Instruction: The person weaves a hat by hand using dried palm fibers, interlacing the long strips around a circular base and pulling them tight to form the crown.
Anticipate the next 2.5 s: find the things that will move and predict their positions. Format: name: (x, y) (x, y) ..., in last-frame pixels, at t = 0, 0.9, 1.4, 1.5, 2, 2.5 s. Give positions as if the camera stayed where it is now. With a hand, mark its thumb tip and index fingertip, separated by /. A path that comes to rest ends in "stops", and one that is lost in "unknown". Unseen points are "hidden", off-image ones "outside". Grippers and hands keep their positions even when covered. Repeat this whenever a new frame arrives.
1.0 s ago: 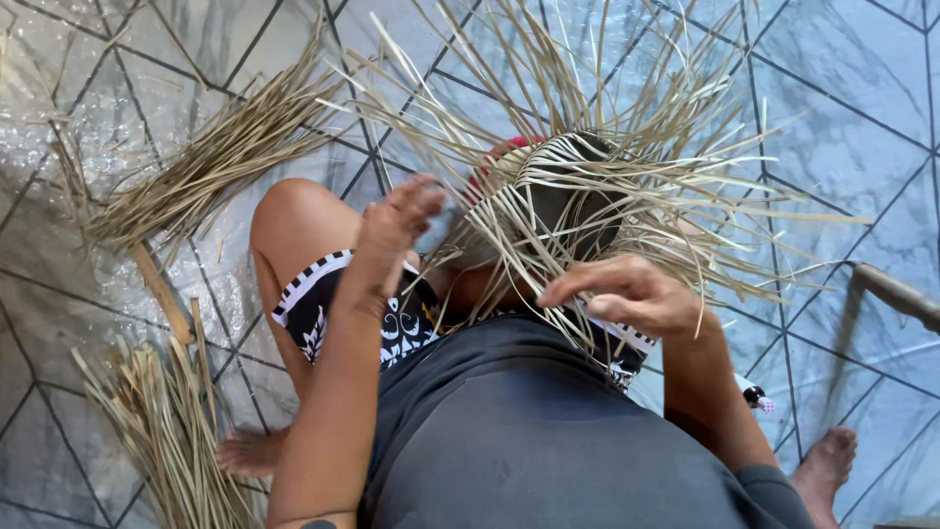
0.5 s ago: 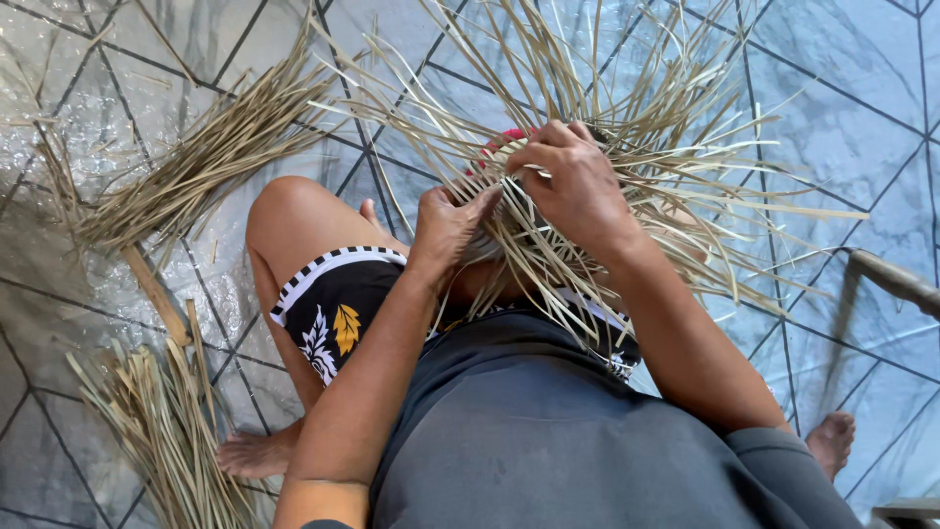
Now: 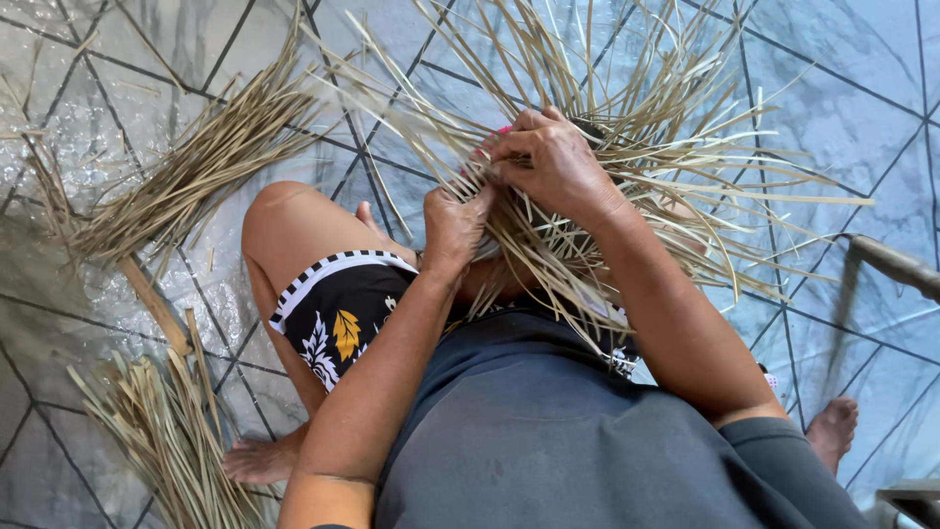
partly woven palm fiber hat: (546, 182) (573, 188) (567, 185) (566, 185) (571, 191) (574, 189)
left hand: (497, 177)/(496, 176) (511, 181)/(496, 160) (493, 270)/(490, 251) (488, 262)/(482, 247) (459, 205)/(451, 213) (459, 207)/(455, 214)
right hand: (499, 170)/(499, 164) (571, 64)/(570, 60) (371, 215)/(422, 224) (376, 211)/(415, 206) (445, 179)/(443, 171) (489, 178)/(502, 181)

